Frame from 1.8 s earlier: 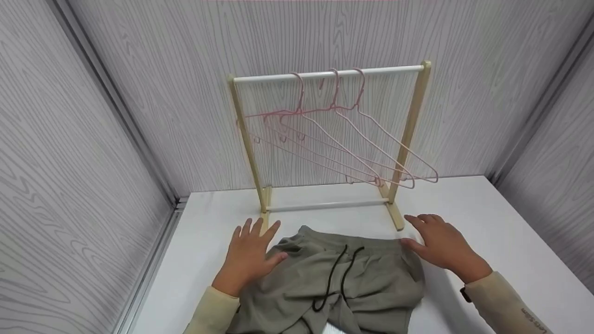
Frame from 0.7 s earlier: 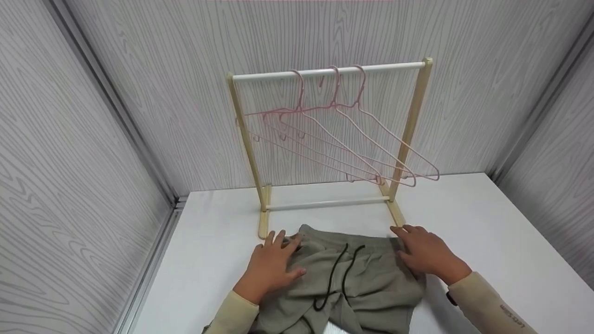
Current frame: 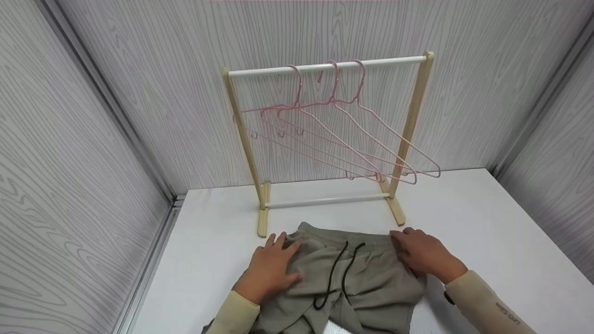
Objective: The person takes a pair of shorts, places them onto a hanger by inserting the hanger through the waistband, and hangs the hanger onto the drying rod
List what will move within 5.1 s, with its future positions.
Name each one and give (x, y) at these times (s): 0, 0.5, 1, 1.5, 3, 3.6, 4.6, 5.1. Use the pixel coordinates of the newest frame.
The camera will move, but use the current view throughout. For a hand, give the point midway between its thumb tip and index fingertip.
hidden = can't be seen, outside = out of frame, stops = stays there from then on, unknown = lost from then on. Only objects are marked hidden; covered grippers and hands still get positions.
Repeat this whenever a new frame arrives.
left hand: (299, 253) (297, 256) (297, 259) (297, 261) (295, 261) (294, 249) (303, 225) (317, 216)
right hand: (391, 239) (391, 241) (395, 241) (394, 236) (391, 225) (388, 223) (380, 208) (372, 202)

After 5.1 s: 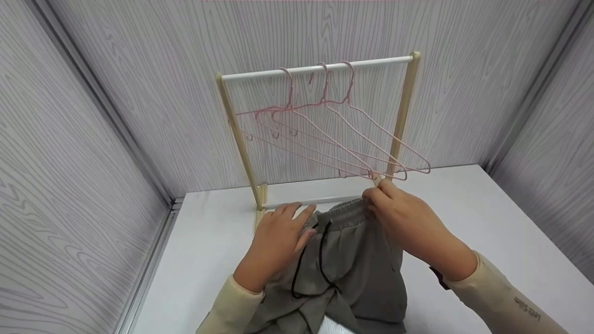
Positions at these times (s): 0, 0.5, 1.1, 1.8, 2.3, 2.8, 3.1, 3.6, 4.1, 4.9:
left hand: (312, 214) (327, 208) (329, 232) (314, 238) (308, 238) (301, 235) (298, 236) (297, 238) (288, 230) (277, 240)
right hand: (364, 199) (357, 203) (353, 213) (357, 220) (359, 220) (366, 217) (370, 216) (375, 216) (378, 216) (382, 220)

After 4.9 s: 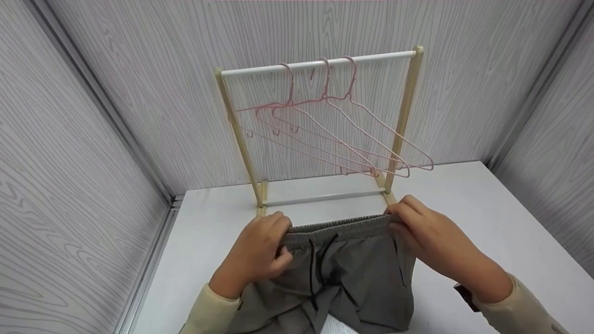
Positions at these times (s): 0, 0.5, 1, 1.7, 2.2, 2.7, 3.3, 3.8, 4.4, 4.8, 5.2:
gray-green drawstring shorts: (328, 277) (327, 279) (327, 279) (327, 279) (328, 279) (328, 279) (324, 278) (320, 282) (317, 285) stops
left hand: (278, 238) (275, 237) (271, 235) (269, 232) (269, 229) (265, 227) (259, 216) (265, 216) (270, 223) stops
right hand: (384, 218) (389, 218) (402, 218) (408, 223) (413, 226) (411, 232) (402, 243) (394, 264) (385, 276) (382, 276) (382, 247)

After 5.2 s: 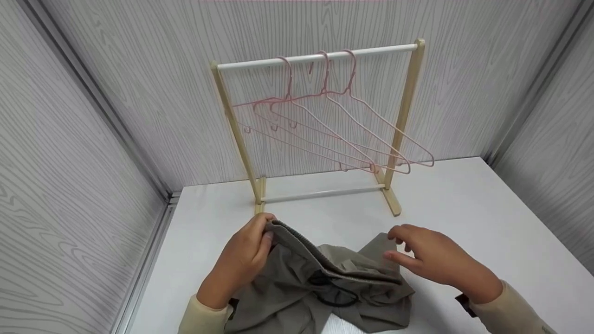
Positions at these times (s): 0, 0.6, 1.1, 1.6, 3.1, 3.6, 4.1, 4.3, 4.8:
pink wire hanger: (295, 122) (295, 122) (295, 122) (291, 123) (294, 125) (299, 120) (315, 121) (324, 126) (343, 145)
right hand: (381, 245) (365, 185) (350, 160) (340, 157) (342, 146) (352, 142) (385, 149) (400, 153) (421, 172)

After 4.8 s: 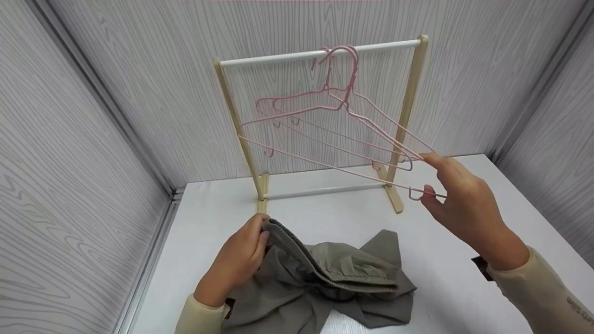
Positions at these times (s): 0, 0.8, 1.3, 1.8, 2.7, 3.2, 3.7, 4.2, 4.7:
gray-green drawstring shorts: (315, 283) (308, 281) (301, 280) stops
pink wire hanger: (344, 141) (368, 178) (372, 199) (376, 210) (367, 227) (364, 228) (362, 228) (367, 224) (368, 220)
left hand: (267, 223) (256, 215) (247, 213) (243, 213) (251, 217) (257, 221) (264, 222) (258, 218) (257, 217)
right hand: (423, 168) (448, 207) (451, 220) (456, 227) (446, 238) (444, 237) (440, 236) (450, 232) (456, 229)

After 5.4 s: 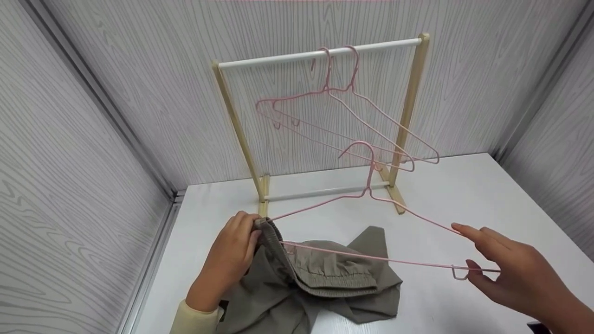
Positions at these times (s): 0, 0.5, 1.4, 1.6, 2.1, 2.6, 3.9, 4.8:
gray-green drawstring shorts: (302, 283) (302, 283) (302, 283) (302, 283) (302, 282) (299, 279) (285, 268) (280, 264)
pink wire hanger: (367, 225) (367, 225) (348, 236) (345, 236) (337, 232) (329, 228) (314, 220) (307, 215)
left hand: (258, 221) (260, 221) (265, 223) (267, 223) (272, 221) (276, 214) (284, 198) (276, 198)
right hand: (460, 240) (459, 239) (434, 244) (429, 243) (419, 240) (409, 233) (390, 218) (368, 252)

